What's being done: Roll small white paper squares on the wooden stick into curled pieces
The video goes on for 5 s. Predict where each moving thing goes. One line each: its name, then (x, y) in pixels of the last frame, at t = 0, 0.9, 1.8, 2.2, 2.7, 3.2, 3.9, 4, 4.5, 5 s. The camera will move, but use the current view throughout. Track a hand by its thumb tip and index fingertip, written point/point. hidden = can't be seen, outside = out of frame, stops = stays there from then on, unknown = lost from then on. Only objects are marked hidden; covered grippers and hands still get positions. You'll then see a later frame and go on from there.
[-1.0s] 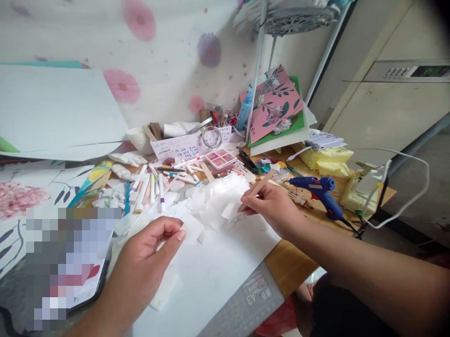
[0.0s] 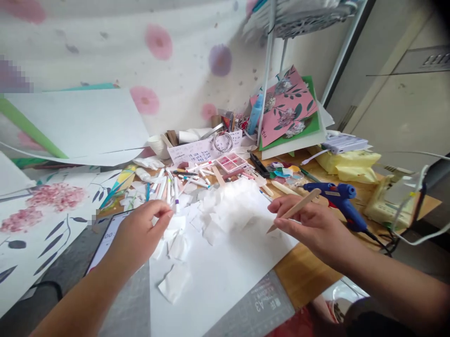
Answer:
wooden craft stick: (294, 210) (256, 209) (230, 235) (234, 245) (238, 241) (246, 237) (241, 239) (240, 239) (244, 242) (244, 238)
small stack of white paper squares: hidden (179, 222) (196, 249) (198, 250) (202, 254) (202, 258) stops
left hand: (170, 213)/(170, 221) (176, 226)/(166, 240) (198, 239)/(196, 262) (202, 252)/(195, 270) (202, 254)/(200, 273) (203, 253)/(197, 276) (204, 258)/(200, 271) (203, 258)/(200, 271) (203, 255)/(198, 271) (203, 257)/(199, 274)
right hand: (273, 219)/(276, 228) (235, 221)/(239, 229) (209, 255)/(213, 258) (214, 267)/(219, 266) (218, 263)/(221, 265) (222, 251)/(222, 255) (218, 252)/(219, 258) (217, 255)/(217, 260) (215, 263)/(214, 262) (219, 254)/(221, 259)

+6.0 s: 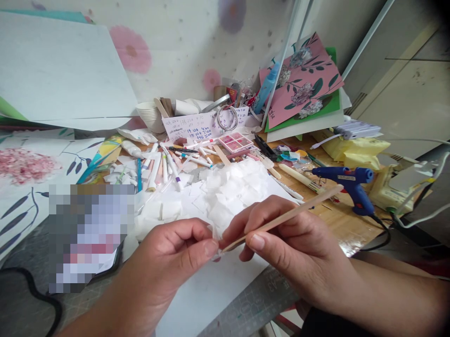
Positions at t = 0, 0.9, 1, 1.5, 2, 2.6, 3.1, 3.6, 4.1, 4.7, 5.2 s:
wooden craft stick: (282, 219) (285, 218) (286, 217) (287, 218) (286, 218) (284, 219) (296, 231) (290, 226) (292, 225) (289, 223) (284, 215)
left hand: (216, 239)/(213, 254) (220, 240)/(215, 258) (219, 243)/(216, 260) (219, 243)/(216, 257) (223, 246)/(213, 260) (220, 250)/(210, 264) (218, 237)/(213, 250) (215, 232)/(208, 246) (217, 233)/(214, 244) (216, 243)/(209, 255) (217, 245)/(213, 255)
right hand: (245, 235)/(249, 246) (247, 242)/(252, 247) (247, 242)/(252, 247) (248, 239)/(253, 243) (244, 239)/(247, 247) (245, 239)/(248, 244) (246, 253)/(248, 255) (241, 240)/(241, 244) (241, 241)/(240, 245) (240, 240)/(242, 245) (244, 234)/(246, 238)

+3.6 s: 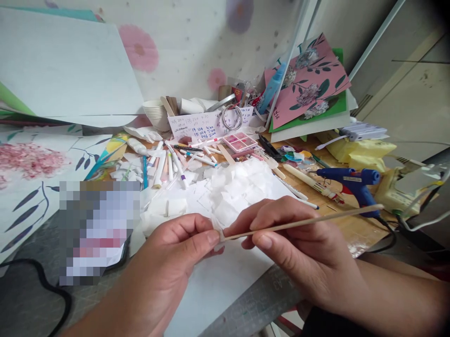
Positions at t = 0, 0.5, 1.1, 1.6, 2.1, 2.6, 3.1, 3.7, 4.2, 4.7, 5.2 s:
wooden craft stick: (302, 223) (304, 222) (301, 220) (296, 212) (306, 220) (314, 232) (300, 210) (291, 191) (298, 193) (301, 222) (294, 196)
small stack of white paper squares: (219, 239) (220, 236) (221, 235) (222, 237) (222, 238) (224, 237) (222, 233) (225, 236) (224, 236) (222, 233) (231, 246)
thin white paper square: hidden hidden hidden hidden hidden hidden hidden (237, 232) (239, 232) (236, 233) (245, 237)
left hand: (224, 229)/(217, 242) (225, 229)/(222, 241) (225, 240)/(217, 251) (225, 241)/(222, 251) (228, 240)/(221, 255) (224, 238)/(221, 247) (225, 234)/(223, 245) (225, 227)/(223, 236) (225, 228)/(222, 238) (226, 228)/(221, 239) (228, 244)/(215, 257)
right hand: (252, 236)/(252, 240) (251, 237)/(252, 240) (251, 236)/(253, 240) (255, 230)/(258, 234) (253, 242)/(258, 246) (254, 255)/(257, 261) (257, 227)/(258, 234) (262, 200)/(264, 208) (262, 207)/(264, 213) (249, 237)/(253, 242) (260, 217)/(264, 223)

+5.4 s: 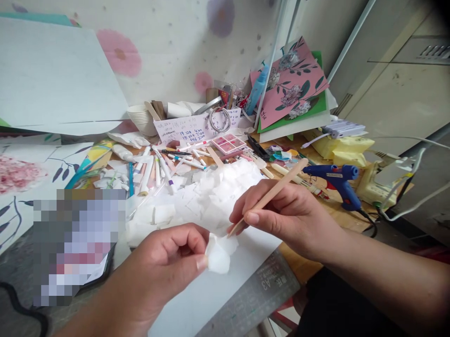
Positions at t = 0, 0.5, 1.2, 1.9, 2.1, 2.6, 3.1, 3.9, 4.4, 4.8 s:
wooden craft stick: (269, 197) (269, 190) (279, 165) (256, 209) (258, 211) (258, 210) (274, 185) (280, 170) (255, 213) (264, 205)
small stack of white paper squares: (217, 255) (216, 252) (208, 233) (203, 241) (204, 242) (205, 239) (210, 239) (211, 241) (208, 249) (206, 245)
left hand: (214, 253)/(197, 270) (210, 252)/(195, 267) (205, 231)/(207, 231) (206, 238)/(198, 253) (207, 240)/(200, 255) (206, 237)/(203, 248) (208, 236)/(211, 242) (207, 243)/(202, 252) (206, 249)/(191, 262) (202, 248)/(190, 261)
right hand: (242, 218)/(244, 221) (245, 206)/(247, 209) (255, 173)/(260, 178) (229, 227)/(229, 229) (228, 231)/(231, 233) (228, 227)/(231, 232) (249, 193)/(250, 201) (252, 182)/(257, 187) (227, 239)/(233, 245) (232, 228)/(230, 233)

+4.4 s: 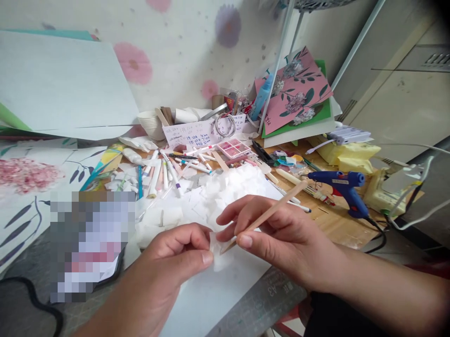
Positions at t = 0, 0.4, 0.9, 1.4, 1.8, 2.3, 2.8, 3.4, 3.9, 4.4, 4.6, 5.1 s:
wooden craft stick: (264, 217) (272, 210) (277, 200) (291, 179) (275, 222) (276, 224) (270, 214) (276, 188) (292, 176) (266, 210) stops
small stack of white paper squares: (217, 252) (215, 247) (214, 238) (215, 238) (213, 239) (214, 236) (216, 242) (215, 238) (215, 235) (216, 239) (217, 240) (216, 244)
thin white paper square: hidden (220, 238) (228, 234) hidden hidden hidden hidden hidden hidden hidden hidden hidden
left hand: (215, 251)/(201, 263) (212, 250)/(200, 262) (212, 237)/(205, 248) (212, 235)/(206, 245) (209, 234)/(204, 240) (224, 242)/(216, 243) (219, 244)/(213, 242) (215, 237)/(215, 244) (214, 236)/(216, 238) (215, 236)/(216, 247) (217, 238)/(214, 251) (213, 236)/(211, 253)
right hand: (237, 242)/(243, 248) (241, 231)/(240, 236) (248, 218)/(252, 220) (260, 187)/(263, 193) (239, 245)/(239, 244) (238, 246)/(239, 248) (239, 231)/(243, 235) (256, 196)/(258, 201) (263, 187)/(266, 189) (238, 229)/(241, 231) (240, 225)/(241, 230) (245, 220)/(245, 225)

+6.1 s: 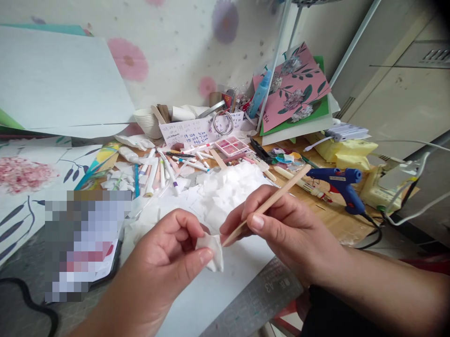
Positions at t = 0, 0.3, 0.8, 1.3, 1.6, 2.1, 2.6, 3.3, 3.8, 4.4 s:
wooden craft stick: (266, 205) (274, 202) (275, 205) (274, 206) (273, 209) (277, 207) (276, 213) (276, 217) (276, 211) (270, 192)
small stack of white paper squares: (211, 253) (212, 255) (213, 258) (214, 256) (219, 257) (225, 255) (223, 254) (223, 254) (227, 251) (226, 244)
left hand: (216, 249)/(200, 243) (217, 248)/(210, 233) (216, 252)/(207, 240) (216, 249)/(210, 238) (212, 249)/(204, 245) (218, 266)/(214, 248) (212, 247)/(213, 251) (208, 249)/(211, 254) (203, 261)/(223, 263) (210, 252)/(213, 262)
right hand: (249, 217)/(249, 224) (254, 215)/(257, 221) (252, 221)/(252, 226) (251, 222)/(250, 230) (250, 224)/(250, 231) (250, 226)/(252, 232) (242, 235)/(242, 241) (238, 241)/(239, 246) (242, 228)/(245, 239) (257, 193)/(259, 203)

